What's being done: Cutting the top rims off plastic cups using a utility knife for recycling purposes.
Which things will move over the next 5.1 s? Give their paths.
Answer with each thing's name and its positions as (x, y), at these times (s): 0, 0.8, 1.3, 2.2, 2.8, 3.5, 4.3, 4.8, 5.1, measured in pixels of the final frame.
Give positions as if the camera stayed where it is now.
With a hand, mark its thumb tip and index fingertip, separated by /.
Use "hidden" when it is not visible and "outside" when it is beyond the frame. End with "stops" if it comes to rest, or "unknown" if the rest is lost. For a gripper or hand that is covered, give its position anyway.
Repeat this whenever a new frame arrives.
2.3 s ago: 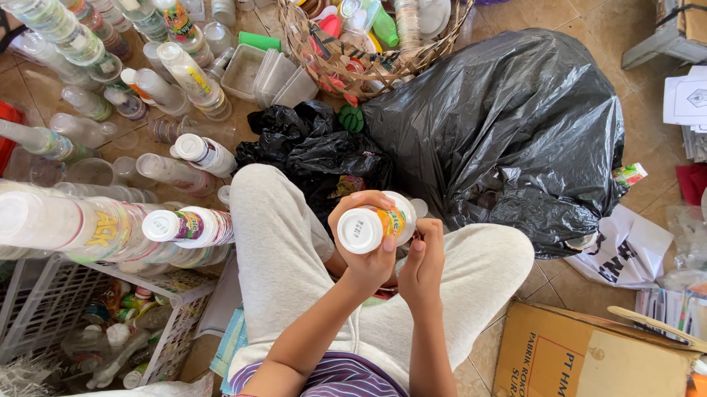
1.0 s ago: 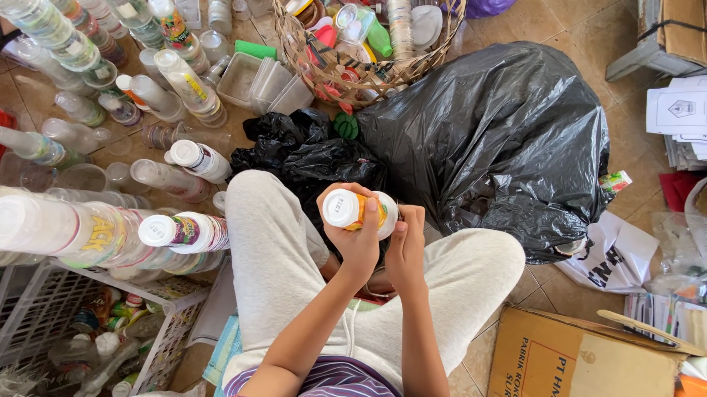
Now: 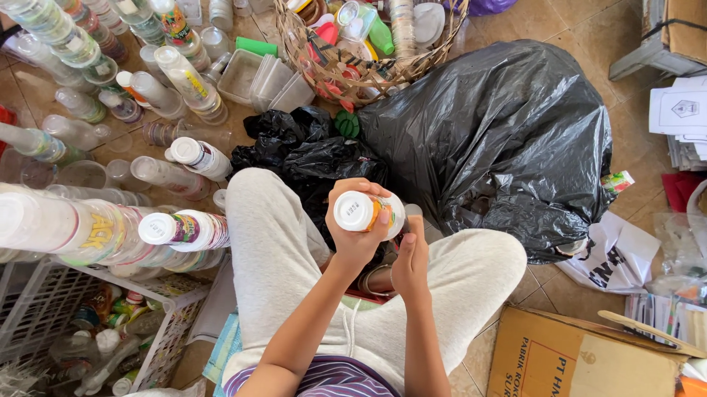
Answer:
white plastic cup with orange fruit label: (370, 214) (375, 212) (366, 210) (385, 227) (376, 211) (363, 187) (376, 209) (367, 215) (354, 214)
red utility knife: (399, 239) (402, 232) (398, 241) (410, 238) (401, 236) (412, 229) (419, 235) (413, 244) (413, 248)
left hand: (394, 209)/(371, 194) (398, 208)/(380, 200) (389, 206)/(368, 187) (410, 227)/(384, 200) (402, 210)/(378, 193) (332, 169)/(358, 161) (372, 200)/(377, 181) (357, 194)/(365, 184) (334, 191)/(346, 183)
right hand: (416, 234)/(389, 232) (425, 219)/(393, 224) (421, 231)/(388, 229) (430, 228)/(400, 226) (428, 234)/(393, 221) (441, 225)/(407, 219) (419, 233)/(411, 240) (411, 242)/(406, 257) (412, 251)/(399, 243)

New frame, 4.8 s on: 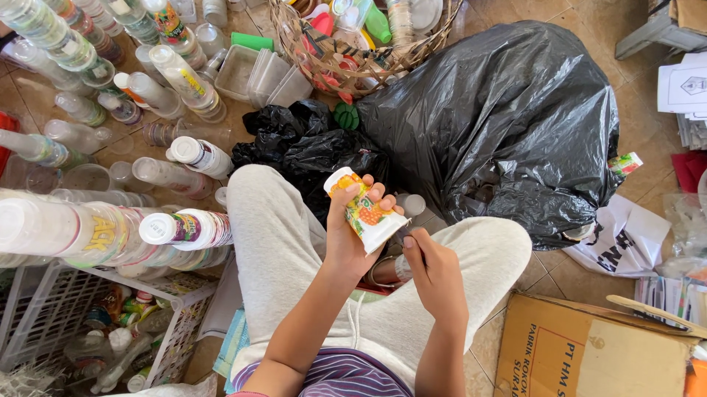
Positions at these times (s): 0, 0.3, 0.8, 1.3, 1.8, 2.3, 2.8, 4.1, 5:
white plastic cup with orange fruit label: (365, 210) (351, 209) (356, 220) (351, 215) (357, 216) (354, 219) (343, 220) (352, 218) (357, 212)
red utility knife: (411, 238) (411, 243) (438, 246) (461, 249) (470, 246) (471, 246) (460, 248) (462, 240) (461, 232)
left hand: (353, 189)/(362, 179) (330, 186)/(343, 178) (326, 197)/(345, 185) (321, 191)/(341, 183) (327, 195)/(347, 184) (328, 205)/(341, 188) (320, 214)/(328, 194) (327, 207)/(337, 192) (339, 198)/(343, 187)
right hand: (409, 236)/(405, 251) (410, 245)/(396, 237) (410, 262)/(405, 236) (405, 254)/(408, 236) (410, 256)/(411, 239) (409, 255)/(409, 236) (403, 249)/(403, 230) (408, 243)/(410, 222) (410, 233)/(412, 213)

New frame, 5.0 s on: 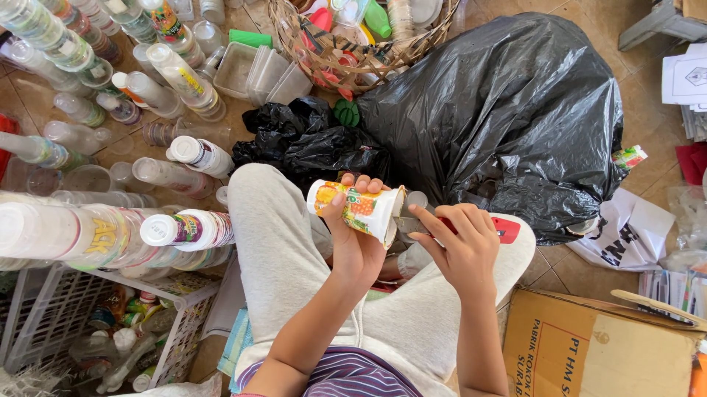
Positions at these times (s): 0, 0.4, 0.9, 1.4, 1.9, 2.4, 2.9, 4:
white plastic cup with orange fruit label: (356, 210) (363, 207) (351, 198) (345, 190) (337, 185) (336, 187) (341, 188) (348, 186)
red utility knife: (462, 228) (465, 218) (447, 224) (441, 214) (427, 204) (428, 202) (439, 195) (436, 212)
left hand: (338, 195)/(342, 184) (344, 186)/(350, 184) (332, 175)/(340, 177) (332, 170)/(335, 174) (330, 164)/(332, 169) (327, 166)/(330, 171) (332, 167)/(335, 173) (325, 160)/(337, 160)
right hand: (410, 230)/(412, 209) (416, 215)/(420, 198) (402, 224)/(403, 210) (395, 211)/(397, 198) (384, 202)/(387, 190) (383, 202)/(385, 187) (391, 196)/(394, 180) (463, 189)/(436, 186)

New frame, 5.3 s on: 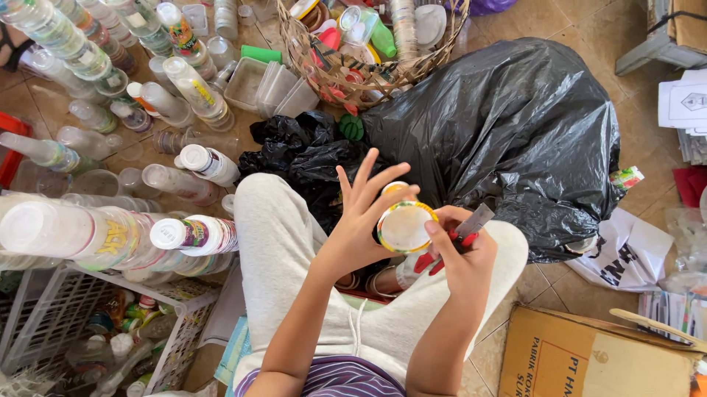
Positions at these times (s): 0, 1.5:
left hand: (417, 241)/(416, 186) (416, 253)/(396, 200)
right hand: (433, 226)/(442, 216) (452, 248)/(439, 216)

